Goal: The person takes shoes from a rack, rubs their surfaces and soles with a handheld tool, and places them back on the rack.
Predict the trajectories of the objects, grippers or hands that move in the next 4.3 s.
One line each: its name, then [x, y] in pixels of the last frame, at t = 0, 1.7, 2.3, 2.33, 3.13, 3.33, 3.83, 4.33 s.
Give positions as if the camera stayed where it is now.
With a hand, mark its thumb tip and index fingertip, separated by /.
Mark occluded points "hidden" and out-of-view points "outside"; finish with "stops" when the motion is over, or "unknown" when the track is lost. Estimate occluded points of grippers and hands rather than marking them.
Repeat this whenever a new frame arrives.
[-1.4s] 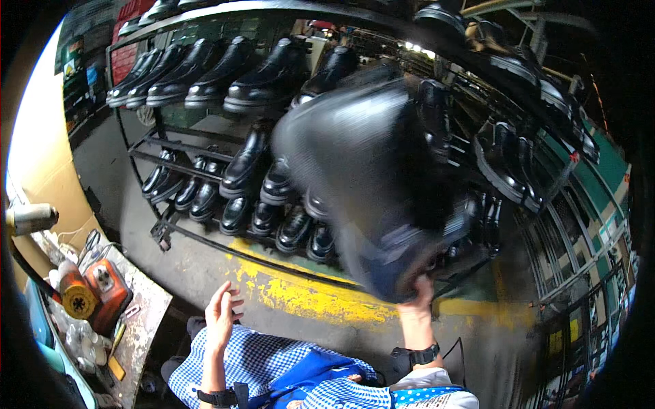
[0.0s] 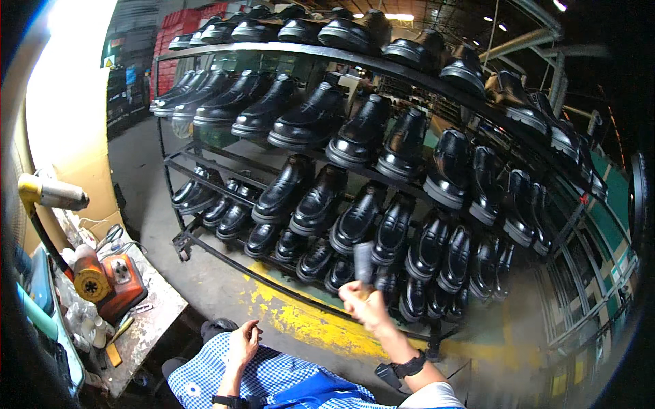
flat scraper tool with wooden handle: [363, 270] [270, 309] [261, 322] [261, 324] [271, 313] [269, 310] [279, 278] [258, 260]
left hand: [256, 328]/[257, 322] [363, 393]/[370, 380] outside outside [232, 382]/[239, 379] [203, 338]/[198, 352] [217, 327]/[212, 339] [220, 332]/[214, 342]
right hand: [346, 291]/[345, 294] [279, 321]/[284, 324] [272, 335]/[278, 337] [271, 337]/[277, 339] [281, 330]/[283, 333] [275, 324]/[276, 324] [280, 291]/[283, 289] [274, 261]/[264, 242]

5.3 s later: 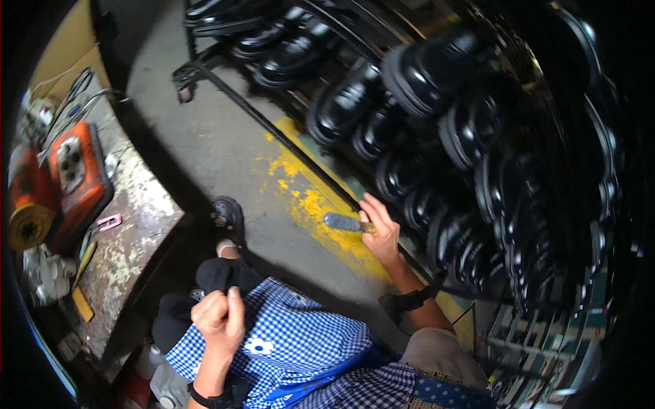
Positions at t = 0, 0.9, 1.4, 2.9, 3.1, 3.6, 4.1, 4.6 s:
flat scraper tool with wooden handle: [348, 223] [467, 306] [480, 299] [449, 336] [450, 299] [458, 274] [473, 288] [478, 267]
black fur-lined leather shoe: [486, 281] [486, 281] [486, 281] [454, 314] [412, 294] [389, 320] [384, 325] [363, 315]
left hand: [233, 289]/[226, 316] [216, 269]/[212, 296] [213, 265]/[206, 289] [211, 261]/[205, 285] [227, 267]/[221, 293] [276, 276]/[287, 264] [266, 270]/[275, 257] [231, 257]/[248, 236]
right hand: [365, 214]/[365, 204] [455, 296]/[448, 302] [479, 285]/[464, 287] [440, 342]/[432, 338] [431, 310]/[428, 306] [432, 303]/[427, 292] [444, 314]/[438, 309] [436, 299]/[432, 284]

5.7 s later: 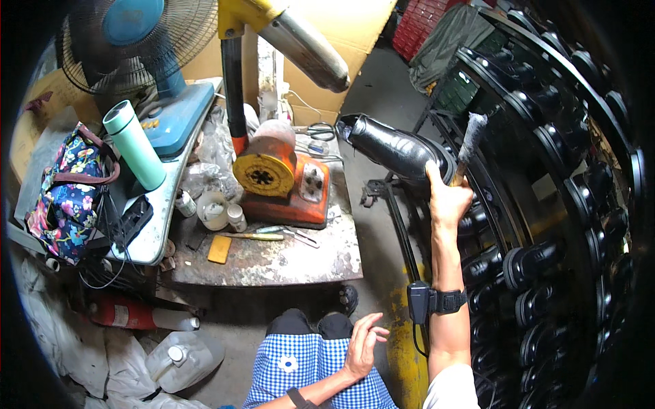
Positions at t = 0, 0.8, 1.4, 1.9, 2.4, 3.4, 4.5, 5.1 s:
flat scraper tool with wooden handle: [468, 148] [467, 127] [478, 346] [476, 400] outside outside outside [483, 380]
black fur-lined leather shoe: [397, 150] [388, 132] [392, 347] [422, 394] outside outside hidden hidden
black fur-lined leather shoe: outside outside outside outside outside outside outside [440, 374]
left hand: [371, 332]/[377, 316] [368, 332]/[375, 318] [333, 291]/[360, 297] [409, 351]/[415, 356] [403, 356]/[403, 352] [397, 359]/[399, 356] [404, 368]/[405, 365] [397, 320]/[402, 328]
right hand: [429, 164]/[444, 173] [424, 138]/[437, 152] [450, 370]/[454, 342] outside/[453, 396] outside outside outside [462, 395]/[456, 394]

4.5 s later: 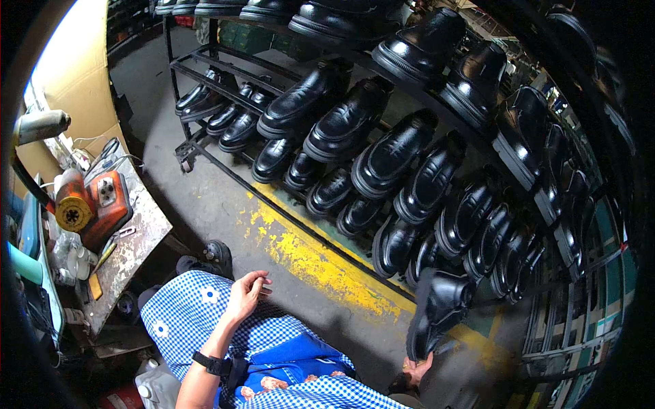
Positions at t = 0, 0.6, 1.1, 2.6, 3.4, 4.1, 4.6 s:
flat scraper tool with wooden handle: [442, 350] [359, 240] [339, 223] [136, 80] [319, 273] [448, 342] [460, 314]
black fur-lined leather shoe: [438, 310] [257, 265] [225, 259] [105, 137] [238, 279] [448, 305] [449, 286]
left hand: [261, 278]/[267, 274] [196, 242]/[218, 246] [178, 243]/[192, 243] [199, 264]/[187, 249] [172, 256]/[191, 252] [259, 272]/[266, 272] [260, 273]/[267, 272]
right hand: [430, 354]/[416, 351] [344, 267]/[346, 270] [323, 249]/[327, 263] [117, 122]/[133, 111] [315, 310]/[319, 279] [434, 333]/[427, 337] [453, 299]/[441, 305]

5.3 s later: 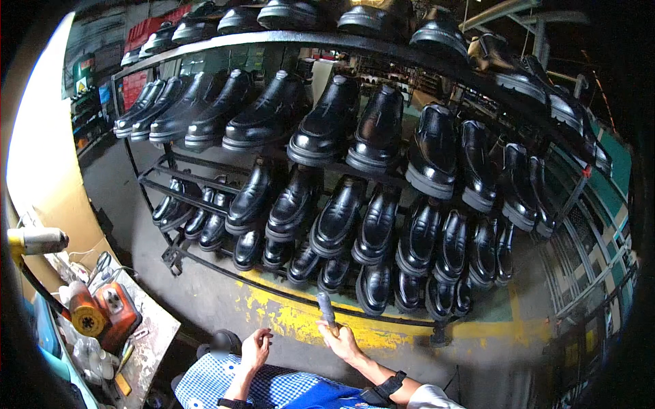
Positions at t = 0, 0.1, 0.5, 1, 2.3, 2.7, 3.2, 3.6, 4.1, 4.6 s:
flat scraper tool with wooden handle: [327, 312] [327, 311] [353, 298] [349, 299] [317, 307] [305, 307] [295, 307] [296, 310] [311, 312] [355, 309]
left hand: [267, 336]/[270, 332] [257, 338]/[259, 335] [265, 337]/[268, 336] [266, 337]/[269, 335] [276, 342]/[279, 339] [177, 349]/[179, 338] outside [141, 405]/[149, 402] [180, 386]/[187, 393] [235, 333]/[230, 348]
right hand: [321, 329]/[318, 324] [319, 327]/[315, 323] [337, 313]/[332, 314] [335, 312]/[331, 315] [307, 322]/[307, 322] [297, 323]/[297, 323] [287, 322]/[288, 323] [287, 323]/[287, 324] [300, 324]/[300, 327] [337, 318]/[338, 314]

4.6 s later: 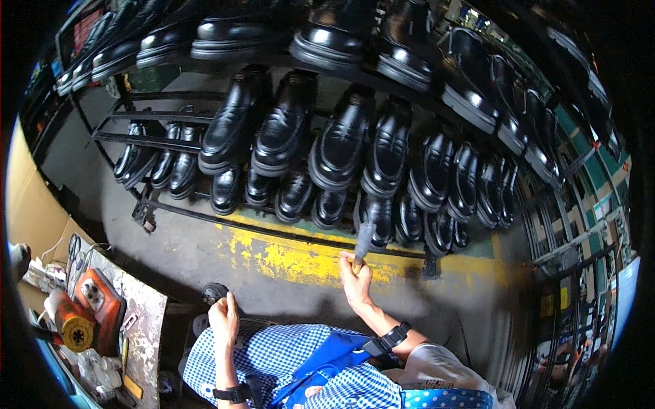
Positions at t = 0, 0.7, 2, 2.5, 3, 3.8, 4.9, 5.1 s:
flat scraper tool with wooden handle: [361, 247] [512, 244] [523, 238] [528, 230] [521, 285] [410, 242] [381, 258] [378, 266]
black leather loafer: [508, 194] [508, 194] [511, 208] [518, 202] [517, 225] [324, 285] [288, 323] [283, 327]
left hand: [230, 294]/[228, 314] [220, 294]/[215, 312] [219, 290]/[213, 308] [219, 294]/[214, 311] [222, 294]/[217, 311] [234, 288]/[252, 276] [220, 318]/[230, 294] [219, 330]/[224, 296]
right hand: [343, 259]/[342, 254] [508, 226]/[498, 231] [507, 223]/[500, 233] [512, 218]/[515, 225] [510, 272]/[505, 271] [394, 270]/[395, 280] [371, 298]/[360, 270] [367, 305]/[355, 268]

